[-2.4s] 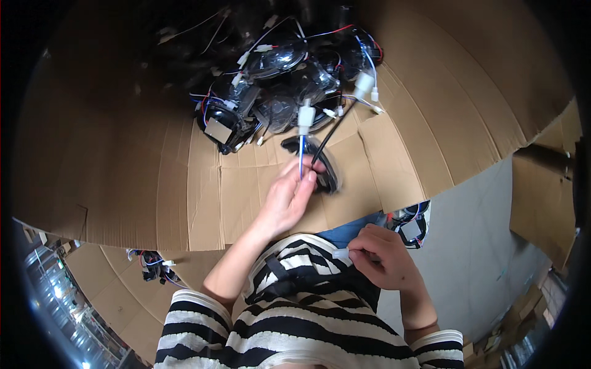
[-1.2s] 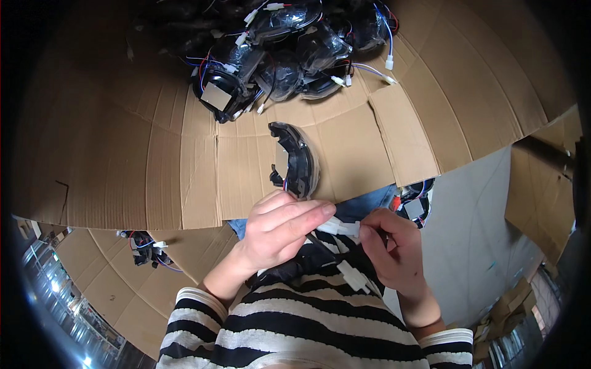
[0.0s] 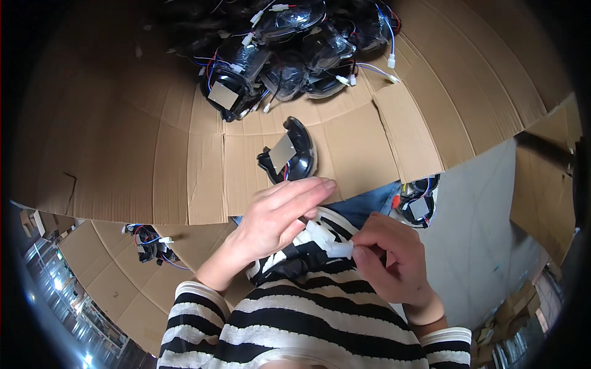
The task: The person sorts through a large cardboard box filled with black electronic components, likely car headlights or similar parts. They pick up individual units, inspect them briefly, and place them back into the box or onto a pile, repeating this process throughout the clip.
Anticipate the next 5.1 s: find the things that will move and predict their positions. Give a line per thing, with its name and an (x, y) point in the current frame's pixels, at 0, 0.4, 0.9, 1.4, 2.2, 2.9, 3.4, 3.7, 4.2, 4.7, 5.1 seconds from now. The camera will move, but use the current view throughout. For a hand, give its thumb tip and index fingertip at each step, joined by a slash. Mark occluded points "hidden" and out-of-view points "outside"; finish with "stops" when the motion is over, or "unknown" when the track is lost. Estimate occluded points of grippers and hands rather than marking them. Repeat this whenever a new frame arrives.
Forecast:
black headlight with wires: (290, 152) (290, 156) (117, 260) (137, 239) stops
black headlight with wires: (226, 92) (226, 92) (226, 92) (226, 92) (230, 126) (245, 169) (270, 155) (261, 156) (274, 170) (287, 182) (292, 183)
white test connector with lead: (340, 249) (344, 224) (369, 224) (351, 219) (316, 226) (293, 226) (297, 204) (338, 225) (342, 240) (334, 241) (334, 217)
left hand: (309, 210)/(329, 185) (298, 208)/(322, 178) (84, 328)/(77, 322) (195, 137)/(187, 124) (228, 124)/(233, 111) (278, 211)/(280, 173) (283, 200)/(292, 163) (291, 206)/(301, 186) (270, 231)/(282, 234) (269, 237)/(267, 247) (277, 210)/(282, 224)
right hand: (354, 251)/(357, 249) (359, 232)/(363, 233) (381, 226)/(382, 226) (361, 220)/(363, 221) (332, 225)/(328, 224) (310, 235)/(311, 233) (311, 211)/(320, 215) (351, 225)/(353, 225) (357, 238)/(358, 235) (360, 251)/(360, 238) (357, 226)/(356, 216)

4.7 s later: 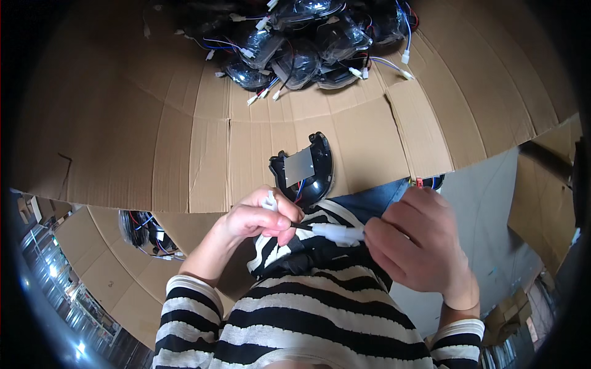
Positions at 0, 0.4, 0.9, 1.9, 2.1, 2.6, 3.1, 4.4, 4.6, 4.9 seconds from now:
black headlight with wires: (303, 170) (306, 168) (154, 234) (143, 231) stops
black headlight with wires: (307, 8) (307, 8) (307, 8) (307, 8) (307, 8) (308, 10) (289, 4) (311, 165) (309, 167) (325, 164)
white test connector with lead: (352, 235) (352, 210) (410, 232) (369, 218) (374, 213) (386, 199) (380, 208) (360, 248) (356, 245) (363, 212)
left hand: (280, 228)/(275, 239) (290, 200)/(294, 215) (92, 339)/(99, 335) (342, 30)/(351, 6) (330, 10)/outside (340, 4)/outside (287, 28)/(300, 25) (323, 254)/(319, 265) (323, 253)/(318, 266) (337, 218)/(333, 243)
right hand: (378, 247)/(380, 233) (375, 220)/(376, 210) (411, 220)/(412, 218) (383, 220)/(382, 218) (387, 215)/(388, 213) (399, 201)/(401, 199) (389, 214)/(391, 208) (376, 245)/(381, 244) (374, 242)/(379, 242) (380, 212)/(381, 212)

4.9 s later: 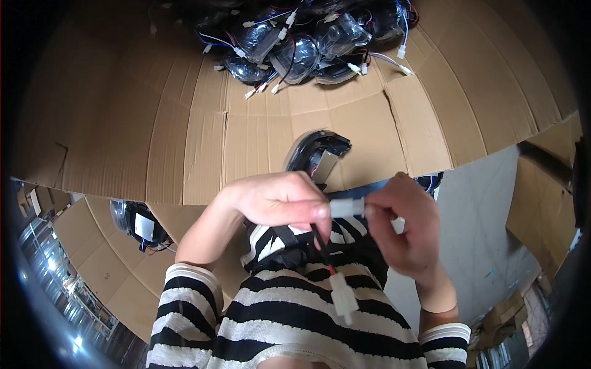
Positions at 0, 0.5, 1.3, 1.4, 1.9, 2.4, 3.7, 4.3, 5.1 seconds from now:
black headlight with wires: (316, 157) (303, 148) (293, 177) (295, 174) (297, 171) (271, 185) hidden hidden hidden
black headlight with wires: (388, 20) (388, 20) (388, 20) (388, 20) (388, 20) (388, 20) (391, 16) outside (338, 106)
white test connector with lead: (353, 207) (368, 191) (357, 236) (351, 247) (334, 246) (367, 234) (378, 223) (384, 211) (366, 228)
left hand: (326, 212)/(323, 238) (336, 207)/(332, 224) (283, 237)/(292, 235) (285, 236)/(293, 235) (287, 241)/(294, 238) (201, 276)/(205, 267) (391, 19)/outside outside (340, 113)/(344, 111)
right hand: (371, 207)/(371, 207) (377, 204)/(377, 199) (372, 237)/(372, 232) (366, 245)/(365, 241) (349, 249)/(353, 249) (378, 237)/(380, 234) (389, 226)/(390, 222) (395, 215)/(396, 213) (379, 231)/(381, 229)

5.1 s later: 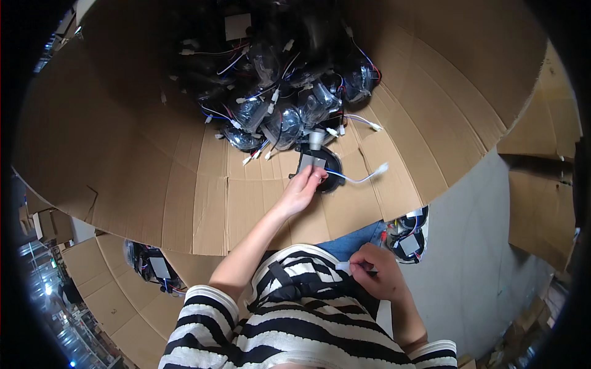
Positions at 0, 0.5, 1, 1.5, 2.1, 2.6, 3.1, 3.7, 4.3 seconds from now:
black headlight with wires: (319, 169) (318, 168) (341, 174) (327, 196) (304, 206) (313, 207) (299, 209) (120, 287) hidden
white test connector with lead: (343, 267) (346, 264) (372, 246) (372, 241) (367, 261) (354, 268) (356, 254) stops
left hand: (319, 175)/(323, 173) (377, 182)/(376, 176) (349, 214)/(355, 212) (341, 231)/(350, 226) (315, 245)/(326, 240) (305, 252)/(312, 257) (297, 243)/(304, 250) (69, 298)/(68, 297) (292, 184)/(292, 166)
right hand: (354, 268)/(355, 266) (355, 266)/(358, 265) (379, 249)/(380, 246) (379, 244)/(381, 247) (376, 261)/(378, 259) (367, 266)/(370, 264) (372, 253)/(374, 251) (364, 257)/(364, 255) (366, 254)/(366, 253)

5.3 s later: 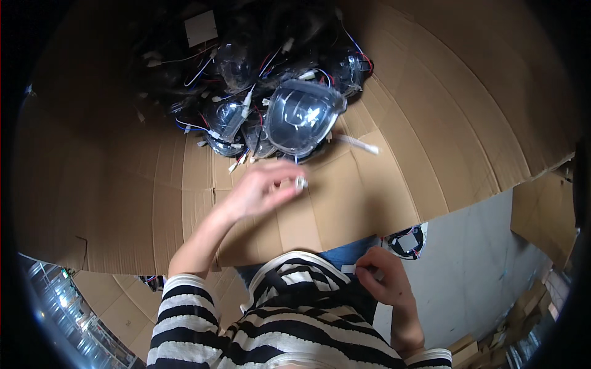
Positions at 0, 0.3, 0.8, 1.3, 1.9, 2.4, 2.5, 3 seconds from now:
black headlight with wires: (303, 115) (285, 225) (285, 242) (283, 251) (283, 236) (286, 218) (287, 218) (284, 224)
white test connector with lead: (348, 268) (339, 285) (319, 307) (307, 305) (327, 295) (330, 291) (330, 290) (334, 285)
left hand: (296, 191)/(303, 177) (302, 286)/(314, 274) (296, 302)/(306, 294) (296, 299)/(291, 304) (291, 274)/(291, 284) (302, 239)/(299, 234) (305, 241)/(301, 236) (292, 254)/(295, 242)
right hand: (359, 271)/(359, 268) (350, 287)/(352, 286) (331, 309)/(333, 308) (321, 306)/(325, 305) (337, 297)/(340, 297) (339, 293)/(343, 294) (340, 291)/(343, 292) (345, 288)/(347, 288)

